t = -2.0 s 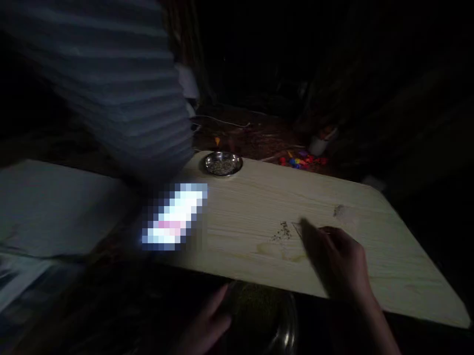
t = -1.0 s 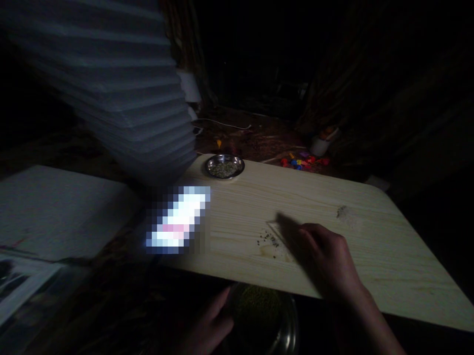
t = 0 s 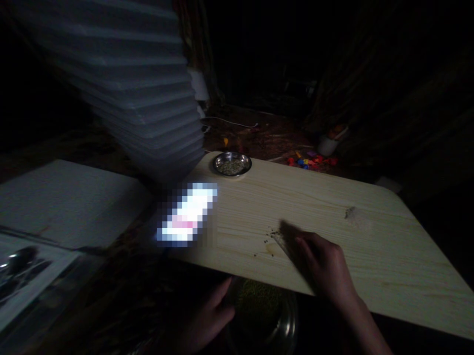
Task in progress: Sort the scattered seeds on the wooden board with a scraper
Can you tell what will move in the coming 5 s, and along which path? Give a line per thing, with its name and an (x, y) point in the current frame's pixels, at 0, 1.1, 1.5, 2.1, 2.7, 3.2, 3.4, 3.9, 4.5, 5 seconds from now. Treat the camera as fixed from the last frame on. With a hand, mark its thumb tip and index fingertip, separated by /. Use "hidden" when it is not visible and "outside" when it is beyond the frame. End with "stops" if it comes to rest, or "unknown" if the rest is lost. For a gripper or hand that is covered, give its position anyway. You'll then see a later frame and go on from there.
thin wooden stick scraper: (284, 236) (270, 235) (257, 239) (247, 263) (298, 249) (295, 247) (303, 243) (299, 241) (293, 252) (288, 243)
steel bowl of green beans: (261, 315) (253, 312) (249, 311) (248, 314) (263, 316) stops
scattered small dark seeds: (271, 238) (266, 242) (259, 251) (280, 235) stops
left hand: (226, 306)/(234, 277) (220, 298)/(226, 270) (217, 299)/(225, 270) (217, 299)/(221, 273) (227, 310)/(233, 278) stops
right hand: (300, 242)/(293, 242) (285, 240)/(279, 240) (272, 242)/(266, 244) (268, 272)/(261, 275) (312, 256)/(307, 252) (310, 253)/(305, 252) (316, 251)/(312, 249) (314, 248)/(309, 246) (309, 259)/(302, 258) (304, 250)/(298, 248)

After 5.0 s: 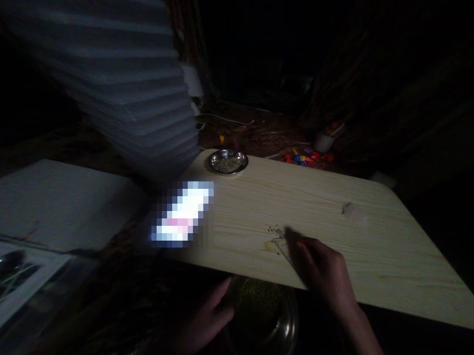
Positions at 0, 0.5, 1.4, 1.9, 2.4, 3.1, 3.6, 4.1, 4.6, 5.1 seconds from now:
thin wooden stick scraper: (285, 240) (289, 246) (274, 247) (304, 235) (298, 231) (275, 229) (288, 238) (284, 256) (268, 253) (251, 247)
steel bowl of green beans: (261, 315) (262, 315) (256, 313) (261, 313) (264, 313) (262, 312) (262, 312) (260, 309) (251, 308) (244, 307)
scattered small dark seeds: (276, 231) (276, 232) (272, 230) (275, 231) (276, 230) (269, 234) (266, 239) (266, 239) (259, 238) (262, 239)
left hand: (225, 307)/(232, 278) (226, 306)/(235, 276) (224, 302)/(229, 274) (226, 303)/(234, 273) (226, 310)/(233, 279) (225, 308)/(232, 278) (226, 307)/(232, 277) (223, 303)/(232, 274) (216, 300)/(221, 271) (210, 299)/(217, 269)
right hand: (302, 246)/(296, 245) (305, 251)/(299, 251) (289, 252)/(283, 252) (324, 246)/(320, 245) (311, 235)/(307, 235) (289, 232)/(283, 231) (306, 248)/(300, 246) (302, 263)/(294, 259) (286, 258)/(279, 257) (267, 251)/(260, 249)

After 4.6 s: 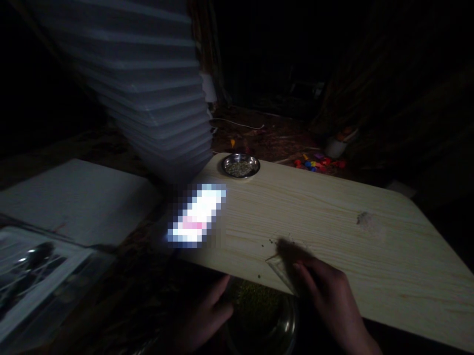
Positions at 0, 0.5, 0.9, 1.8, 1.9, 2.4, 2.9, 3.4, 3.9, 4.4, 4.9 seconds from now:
thin wooden stick scraper: (281, 259) (263, 252) (285, 242) (271, 242) (266, 251) (298, 255) (304, 255) (302, 250) (295, 258) (296, 262) (298, 262)
steel bowl of green beans: (261, 316) (254, 314) (260, 318) (259, 319) (257, 318) (266, 322) (275, 326) (272, 318) (271, 315) (272, 319) (272, 320)
scattered small dark seeds: (271, 244) (274, 245) (276, 246) (266, 248) (259, 258) (280, 248) (284, 246) (283, 247) stops
right hand: (300, 267)/(292, 265) (280, 258)/(273, 255) (303, 250)/(298, 250) (287, 247)/(282, 247) (281, 255)/(275, 257) (320, 267)/(314, 265) (323, 266)/(315, 262) (320, 260)/(310, 259) (315, 267)/(304, 263) (314, 270)/(304, 265) (315, 273)/(306, 267)

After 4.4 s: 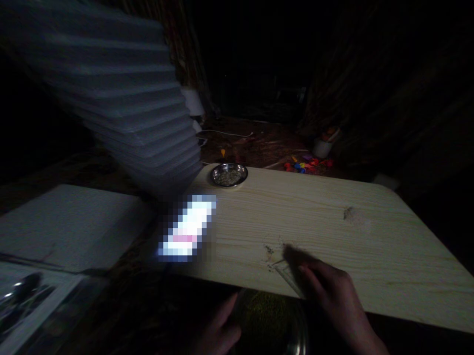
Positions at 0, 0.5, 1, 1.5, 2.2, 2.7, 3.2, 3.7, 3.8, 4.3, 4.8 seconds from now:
thin wooden stick scraper: (287, 263) (289, 264) (286, 264) (279, 261) (296, 274) (316, 274) (290, 249) (276, 246) (273, 243) (272, 260) (300, 247)
right hand: (303, 269)/(295, 266) (304, 272)/(297, 268) (302, 271)/(295, 268) (295, 265)/(289, 264) (315, 283)/(311, 281) (338, 295)/(331, 288) (307, 258)/(300, 256) (289, 252)/(283, 251) (291, 250)/(284, 250) (287, 269)/(280, 268) (323, 257)/(317, 256)

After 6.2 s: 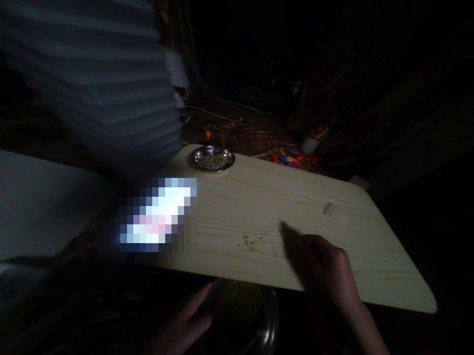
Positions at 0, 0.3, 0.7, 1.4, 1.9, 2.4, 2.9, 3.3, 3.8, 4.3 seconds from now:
thin wooden stick scraper: (289, 237) (296, 231) (274, 227) (271, 223) (269, 225) (273, 219) (266, 217) (268, 217) (268, 220) (286, 215)
right hand: (305, 245)/(299, 242) (313, 238)/(309, 235) (287, 235)/(282, 234) (283, 231)/(279, 230) (281, 231)/(276, 230) (286, 226)/(283, 224) (279, 221)/(273, 223) (281, 221)/(276, 222) (281, 227)/(273, 225) (297, 224)/(291, 222)

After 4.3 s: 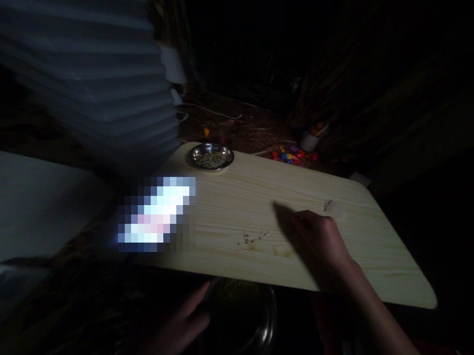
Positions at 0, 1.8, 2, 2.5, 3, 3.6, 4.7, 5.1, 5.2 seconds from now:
thin wooden stick scraper: (287, 213) (352, 216) (290, 237) (271, 240) (264, 244) (268, 251) (252, 252) (244, 246) (234, 251)
steel bowl of green beans: (239, 315) (244, 309) (242, 312) (239, 313) (238, 314) (237, 315) (220, 308) (216, 307) (213, 307)
scattered small dark seeds: (250, 238) (250, 238) (250, 238) (250, 239) (247, 243) (247, 242) (246, 240) (235, 255) (226, 259)
left hand: (202, 311)/(210, 282) (205, 307)/(211, 279) (205, 311)/(211, 279) (201, 313)/(209, 280) (200, 312)/(210, 277) (199, 312)/(209, 278) (182, 300)/(188, 271) (178, 300)/(188, 268) (176, 301)/(184, 269)
right hand: (297, 222)/(291, 220) (357, 225)/(352, 222) (311, 247)/(303, 243) (284, 247)/(276, 245) (279, 252)/(272, 252) (282, 260)/(275, 257) (269, 258)/(262, 257) (259, 253)/(252, 251) (249, 260)/(241, 258)

